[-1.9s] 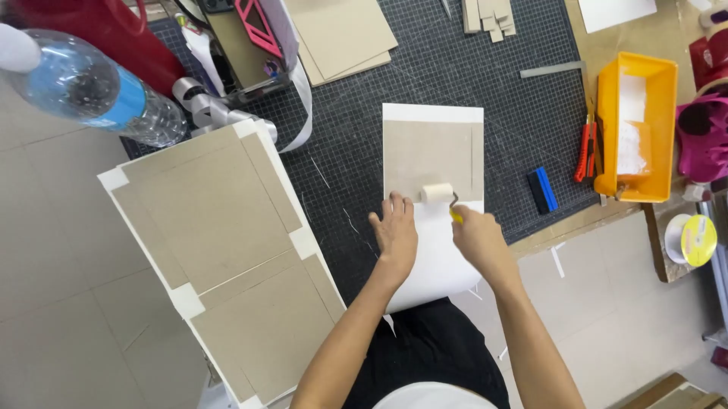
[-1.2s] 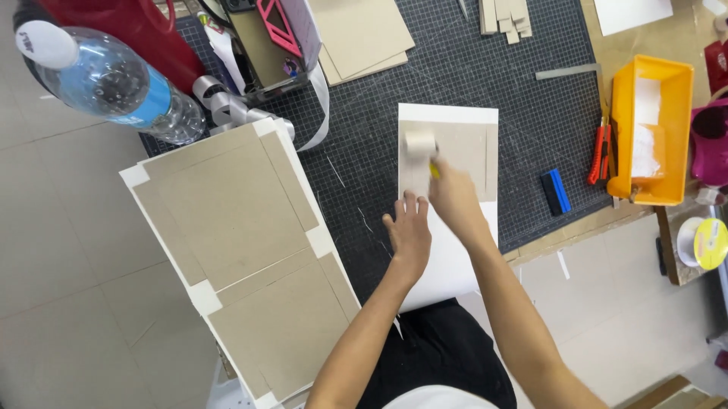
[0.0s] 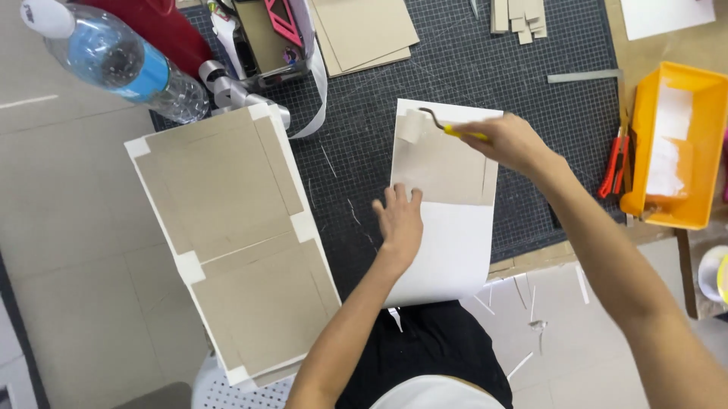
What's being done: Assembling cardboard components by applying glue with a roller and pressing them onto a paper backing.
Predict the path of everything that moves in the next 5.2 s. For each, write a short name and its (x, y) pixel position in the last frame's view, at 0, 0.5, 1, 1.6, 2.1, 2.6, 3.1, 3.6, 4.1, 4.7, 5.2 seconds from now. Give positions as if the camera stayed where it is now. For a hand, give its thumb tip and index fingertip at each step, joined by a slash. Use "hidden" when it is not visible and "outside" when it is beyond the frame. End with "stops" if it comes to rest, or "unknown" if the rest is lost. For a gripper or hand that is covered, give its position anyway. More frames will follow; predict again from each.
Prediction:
glue roller with yellow handle: (432, 124) (445, 125) (509, 183) (475, 191) (684, 199) (665, 208) stops
square cardboard panel: (444, 165) (453, 162) (461, 160) (450, 159) (441, 159) stops
narrow cardboard strip: (489, 176) (489, 176) (489, 176) (489, 176) (489, 176) (473, 171) (477, 169) (575, 167) (578, 184) (548, 157) (536, 146)
left hand: (410, 207)/(416, 194) (409, 210)/(415, 197) (404, 181)/(418, 164) (419, 146)/(417, 151) (418, 153)/(425, 155) (407, 172)/(414, 153) (399, 172)/(415, 151) (531, 227)/(514, 197) (491, 200)/(505, 183) (470, 173)/(490, 140) (474, 177)/(493, 142)
right hand: (464, 136)/(454, 128) (483, 131)/(472, 125) (559, 198)/(537, 186) (518, 200)/(501, 194) (699, 224)/(706, 215) (466, 149)/(501, 131) (469, 164)/(504, 148) (552, 182)/(559, 140) (596, 197)/(639, 180) (505, 187)/(522, 173) (487, 176)/(503, 163)

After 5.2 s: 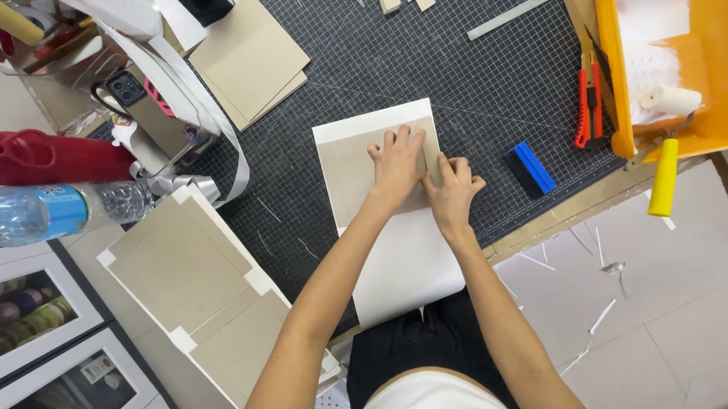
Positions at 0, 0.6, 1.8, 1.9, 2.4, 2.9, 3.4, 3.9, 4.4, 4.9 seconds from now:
long white paper sheet: (404, 250) (404, 250) (404, 250) (404, 250) (395, 248) (420, 235) (474, 227) (475, 222) stops
square cardboard panel: (370, 170) (370, 170) (370, 170) (370, 170) (385, 174) (399, 162) (415, 176) (411, 174) (402, 180) (392, 191)
narrow cardboard strip: (431, 151) (435, 166) (430, 158) (431, 159) (439, 146) stops
narrow cardboard strip: (332, 184) (332, 184) (332, 184) (332, 184) (332, 184) (332, 184) (332, 184) (381, 213) (375, 216) (360, 240)
left hand: (416, 178)/(422, 137) (416, 178)/(422, 136) (415, 176)/(421, 135) (415, 176)/(421, 136) (395, 137)/(398, 109) (337, 149)/(340, 106) (342, 184)/(351, 159) (353, 164)/(358, 164) (341, 169)/(349, 167) (332, 181)/(338, 186)
right hand: (427, 175)/(440, 156) (441, 194)/(445, 172) (440, 196)/(439, 171) (440, 196)/(439, 172) (448, 200)/(441, 179) (462, 240)/(493, 193) (431, 234)/(440, 219) (432, 236)/(429, 221) (421, 251)/(419, 216) (418, 259)/(420, 231)

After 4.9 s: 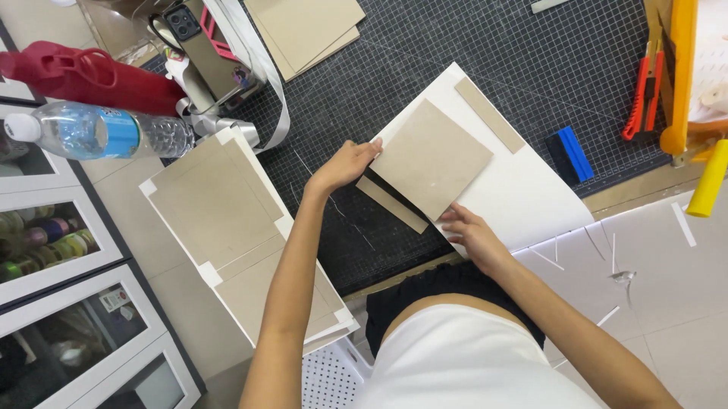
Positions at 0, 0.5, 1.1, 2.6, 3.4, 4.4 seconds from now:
long white paper sheet: (512, 199) (512, 199) (512, 199) (512, 199) (479, 187) (486, 211)
square cardboard panel: (431, 159) (450, 166) (457, 148) (458, 149) (452, 143) (449, 153)
left hand: (378, 139)/(379, 147) (355, 128)/(403, 128) (449, 97)/(447, 100) (453, 136)/(452, 106) (455, 129)/(449, 103) (388, 263)/(372, 253)
right hand: (447, 227)/(452, 202) (498, 208)/(495, 196) (499, 168)/(490, 178) (460, 119)/(465, 90) (458, 120)/(457, 94) (398, 217)/(394, 180)

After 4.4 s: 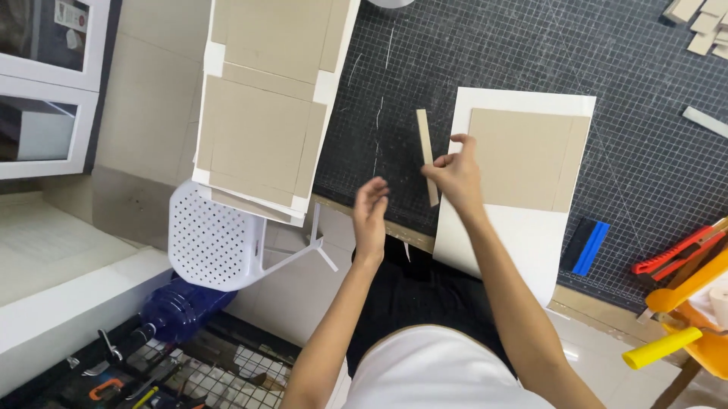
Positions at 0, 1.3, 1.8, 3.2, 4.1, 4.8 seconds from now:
narrow cardboard strip: (427, 157) (452, 151) (456, 154) (456, 152) (456, 154) (452, 159)
left hand: (386, 198)/(380, 178) (451, 187)/(437, 166) (455, 186)/(446, 169) (460, 189)/(449, 170) (458, 202)/(451, 177) (536, 152)/(519, 112)
right hand: (427, 171)/(453, 138) (482, 133)/(476, 116) (472, 134)/(468, 117) (463, 134)/(465, 115) (463, 135)/(462, 116) outside

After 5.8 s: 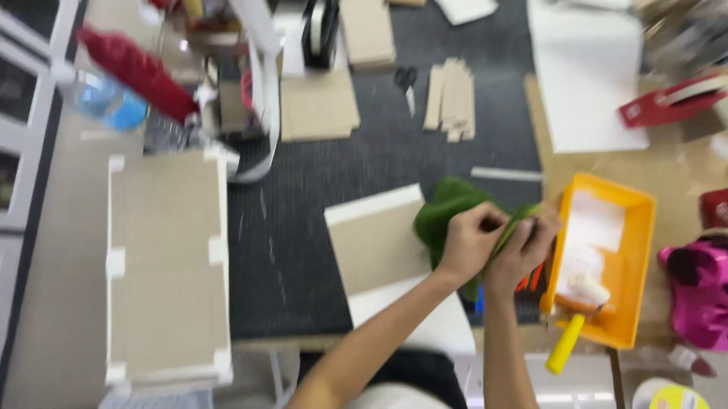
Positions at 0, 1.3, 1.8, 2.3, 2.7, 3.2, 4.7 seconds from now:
long white paper sheet: (398, 304) (398, 304) (398, 304) (411, 303) (424, 316) (376, 325) (386, 316)
green cloth: (461, 222) (514, 166) stops
left hand: (511, 224)/(510, 222) (385, 234)/(358, 214) (383, 233)/(361, 212) (381, 353)/(360, 349) (404, 368)/(397, 353) outside outside
right hand: (533, 217)/(527, 220) (387, 239)/(402, 205) (389, 234)/(399, 206) (373, 298)/(372, 281) (346, 329)/(352, 288) (394, 376)/(411, 350) (419, 278)/(425, 269)

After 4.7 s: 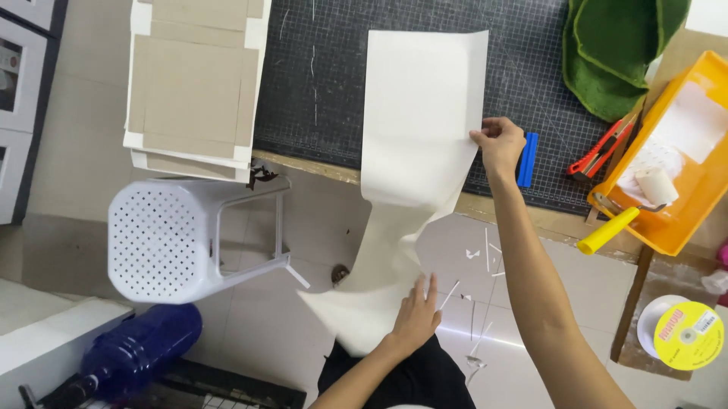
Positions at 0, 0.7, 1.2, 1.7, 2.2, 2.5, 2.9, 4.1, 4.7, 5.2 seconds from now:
long white paper sheet: (415, 176) (382, 188) (374, 193) (412, 135) (421, 128) stops
blue and black squeegee: (527, 159) (527, 159) (527, 159) (527, 159) (478, 98) (390, 50) (373, 60) (472, 73) (485, 51) (471, 60)
left hand: (440, 310)/(434, 276) (361, 247)/(375, 229) (411, 263)/(417, 249) (406, 122)/(387, 91) (378, 117)/(369, 85) (377, 118)/(360, 85) (377, 116)/(354, 86) (415, 94)/(414, 62) (416, 94)/(414, 63) (415, 84)/(407, 54)
right hand: (472, 131)/(481, 122) (458, 138)/(473, 127) (453, 137)/(471, 122) (464, 135)/(474, 111) (462, 107)/(484, 78) (390, 61)/(388, 33) (379, 62)/(374, 52) (469, 78)/(473, 56) (481, 57)/(486, 33) (475, 63)/(470, 54)

